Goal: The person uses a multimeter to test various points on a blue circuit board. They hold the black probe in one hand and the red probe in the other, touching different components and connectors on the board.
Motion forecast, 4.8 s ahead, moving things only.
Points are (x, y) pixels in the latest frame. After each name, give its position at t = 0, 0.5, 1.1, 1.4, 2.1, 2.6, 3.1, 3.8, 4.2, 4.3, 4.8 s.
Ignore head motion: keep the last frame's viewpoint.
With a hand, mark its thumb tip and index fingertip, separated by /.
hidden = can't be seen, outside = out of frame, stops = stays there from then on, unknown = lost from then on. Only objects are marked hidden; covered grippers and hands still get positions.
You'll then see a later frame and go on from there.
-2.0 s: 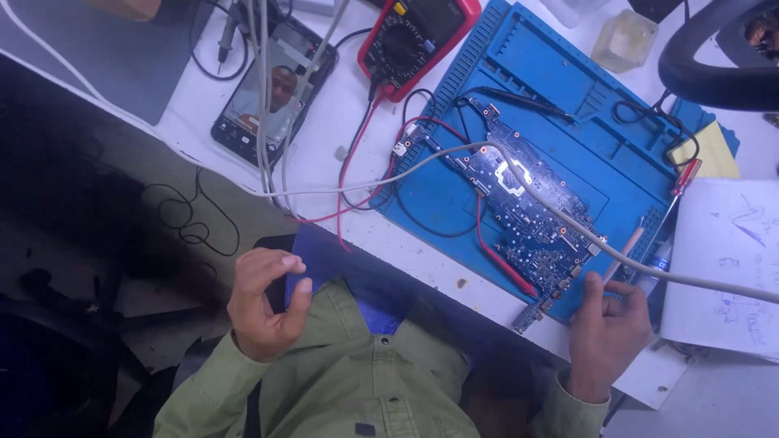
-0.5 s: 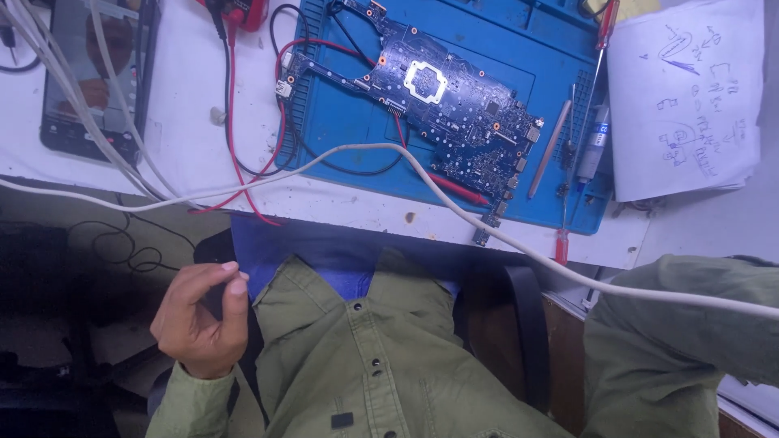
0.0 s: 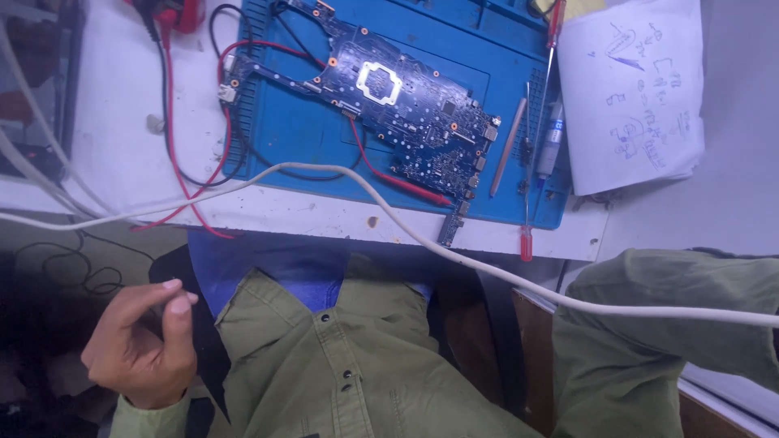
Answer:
blue circuit board: (400, 107) (400, 107) (395, 119) (373, 148) (373, 140) (373, 151) (373, 151) (373, 151) (373, 151) (373, 151) (383, 162)
red multimeter probe: (415, 191) (415, 191) (415, 191) (415, 191) (425, 211) (400, 294) (366, 298) (347, 283) (354, 254) hidden hidden
black multimeter probe: (343, 23) (343, 23) (343, 23) (343, 23) (343, 23) (343, 23) (280, 5) (159, 89) outside outside outside
left hand: (175, 291)/(171, 289) (169, 261)/(157, 256) (338, 137)/(323, 76) (318, 183)/(293, 134) (320, 169)/(296, 122) (306, 79)/(280, 36) (251, 19)/outside (144, 90)/(153, 57) outside outside outside

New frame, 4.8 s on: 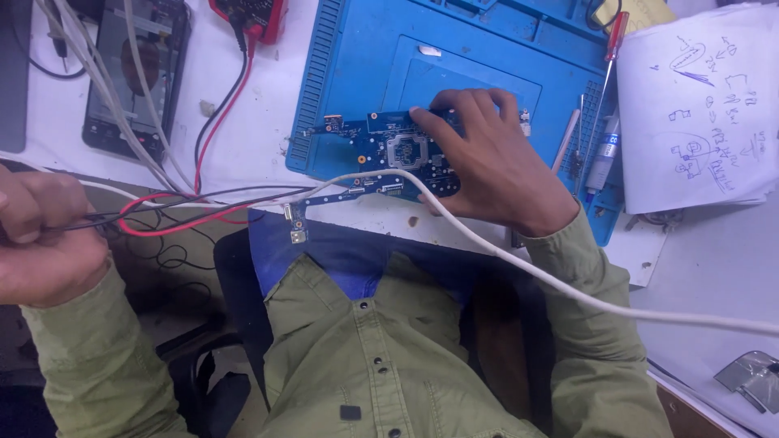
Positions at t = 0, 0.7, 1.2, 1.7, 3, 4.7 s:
blue circuit board: (426, 159) (432, 117) (441, 121) stops
black multimeter probe: (43, 229) (202, 213) (212, 23) (278, 7) (254, 15) hidden
red digital multimeter: (250, 15) (250, 15) outside hidden outside (283, 25)
left hand: outside/(11, 232) (198, 218)/(236, 207) (240, 22)/(227, 2) (282, 8)/outside (279, 6)/outside (24, 289)/outside
right hand: (408, 194)/(412, 114) (414, 160)/(412, 71) outside unknown

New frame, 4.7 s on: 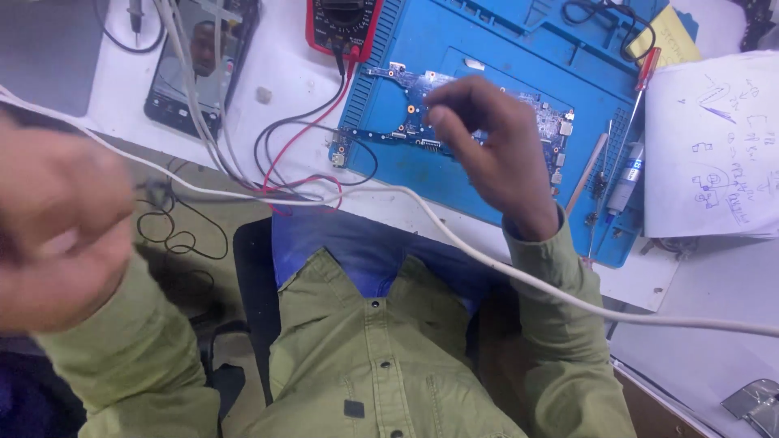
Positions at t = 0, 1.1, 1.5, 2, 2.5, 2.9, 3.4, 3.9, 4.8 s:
red multimeter probe: hidden hidden hidden (252, 225) (252, 225) (252, 225) (387, 270) (533, 318) hidden
black multimeter probe: hidden hidden hidden hidden hidden (307, 294) (342, 270) (308, 244) (347, 130)
right hand: (431, 114)/(426, 108) (324, 199)/(331, 197) (321, 204)/(330, 205) (320, 246)/(309, 229) (347, 232)/(333, 237) (349, 234)/(332, 228) (425, 302)/(375, 300) (532, 285)/(536, 272) (719, 275)/(614, 271)

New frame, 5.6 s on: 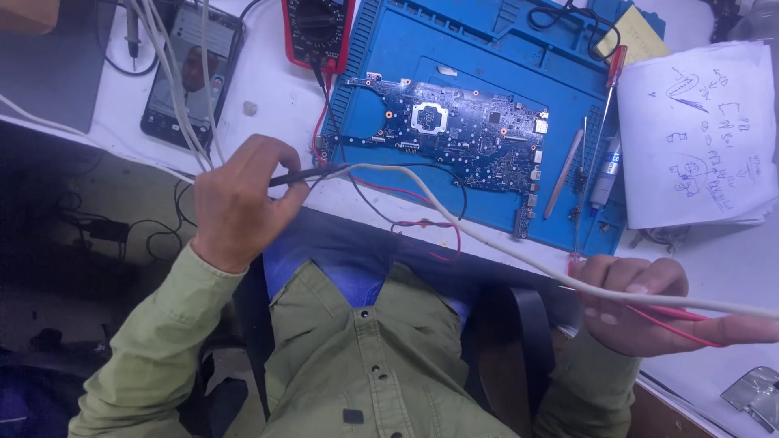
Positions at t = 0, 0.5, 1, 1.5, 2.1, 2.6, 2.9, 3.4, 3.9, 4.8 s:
blue circuit board: (453, 133) (453, 133) (453, 133) (453, 133) (453, 133) (453, 138) (468, 170) (458, 173) stops
red multimeter probe: (665, 311) (602, 286) (633, 300) (594, 306) (465, 300) (481, 312) (518, 328) (506, 313) (464, 305) (458, 314)
black multimeter probe: (292, 178) (306, 182) (495, 106) (479, 288) (439, 287) (477, 300) (530, 285) (509, 247) (474, 237) (357, 166)
left hand: (293, 171)/(294, 168) (298, 183)/(318, 173) (481, 114)/(489, 108) (486, 322)/(480, 305) (456, 205)/(477, 156) (420, 158)/(459, 70) (440, 184)/(472, 90) (433, 189)/(451, 105) (445, 226)/(460, 191) (361, 178)/(361, 164)
right hand: (761, 335)/(626, 298) (745, 325)/(619, 287) (711, 345)/(597, 269) (560, 330)/(542, 275) (433, 308)/(432, 295) (455, 282)/(461, 268) (486, 266)/(489, 252) (487, 240)/(481, 223) (454, 238)/(446, 218) (434, 237)/(419, 236)

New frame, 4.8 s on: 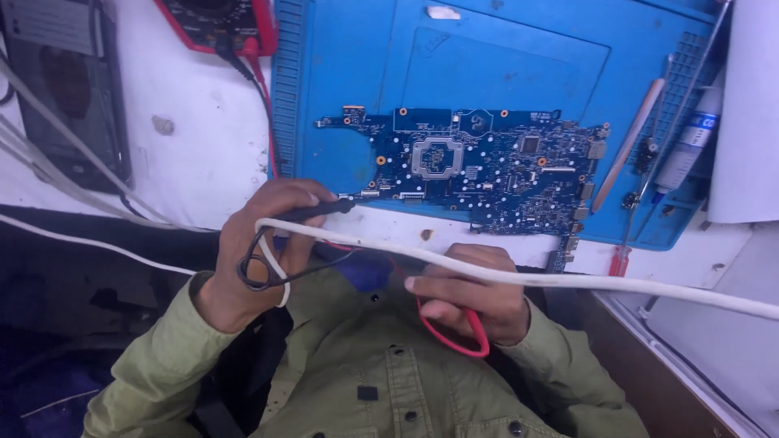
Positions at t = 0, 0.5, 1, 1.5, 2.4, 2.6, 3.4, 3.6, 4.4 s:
red multimeter probe: (470, 316) (451, 320) (463, 380) (445, 387) (476, 378) (466, 365) (480, 267) (468, 277) (428, 430)
black multimeter probe: (312, 212) (275, 193) (342, 168) (344, 151) (310, 196) (306, 193) (139, 249) (194, 271) (2, 273)
left hand: (320, 228)/(316, 207) (320, 173)/(323, 147) (359, 199)/(367, 203) (361, 184)/(376, 190) (335, 215)/(308, 211) (339, 199)/(331, 227) (221, 242)/(128, 266) (263, 270)/(192, 283) (56, 274)/(1, 241)
right hand: (426, 309)/(408, 288) (414, 319)/(397, 306) (409, 374)/(402, 346) (390, 381)/(393, 362) (457, 370)/(419, 332) (456, 365)/(420, 322) (506, 234)/(455, 227) (496, 258)/(442, 227) outside

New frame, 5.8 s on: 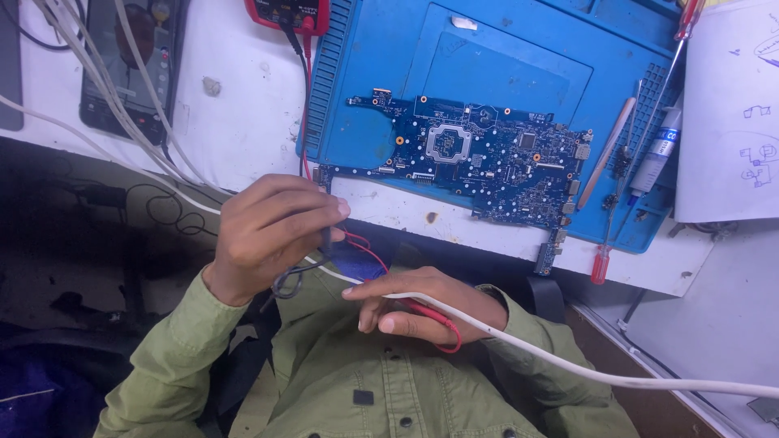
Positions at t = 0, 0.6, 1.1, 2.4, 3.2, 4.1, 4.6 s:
red multimeter probe: (422, 309) (416, 296) (427, 255) (504, 177) (473, 177) stops
black multimeter probe: (304, 243) (274, 215) (326, 211) (371, 193) stops
left hand: (345, 229)/(347, 212) (326, 200)/(325, 198) (366, 189)/(382, 189) (388, 173)/(406, 162) (383, 170)/(403, 156) stops
right hand: (383, 321)/(345, 295) (386, 296)/(350, 263) (417, 260)/(388, 210) (530, 189)/(496, 152) (448, 156)/(446, 151) stops

